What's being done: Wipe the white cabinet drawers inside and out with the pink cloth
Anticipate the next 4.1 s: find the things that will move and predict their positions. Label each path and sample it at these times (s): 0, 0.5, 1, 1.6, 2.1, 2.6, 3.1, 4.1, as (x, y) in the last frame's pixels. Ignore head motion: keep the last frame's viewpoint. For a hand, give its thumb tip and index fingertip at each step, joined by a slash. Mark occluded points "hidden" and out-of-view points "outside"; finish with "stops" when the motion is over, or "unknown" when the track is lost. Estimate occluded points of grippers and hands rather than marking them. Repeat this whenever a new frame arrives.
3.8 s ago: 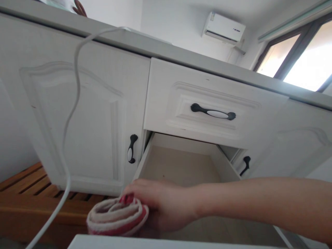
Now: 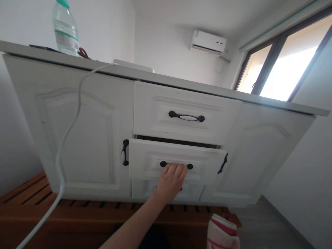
pink and white cloth: hidden (219, 170) (145, 142) (140, 169) (165, 150) (205, 160) (180, 157) (150, 166)
white drawer with black handle: (176, 163) (174, 157) stops
left hand: (183, 175)/(186, 167) (178, 178)/(183, 166) (149, 245)/(152, 231) (146, 239)/(147, 227) (144, 240)/(146, 228) (146, 241)/(148, 229) (146, 243)/(148, 229) (143, 245)/(147, 230)

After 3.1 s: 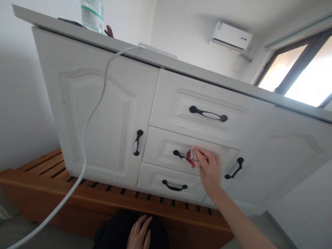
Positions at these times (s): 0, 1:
pink and white cloth: (194, 156) (160, 160)
right hand: (200, 162)/(195, 151) (146, 166)/(146, 163)

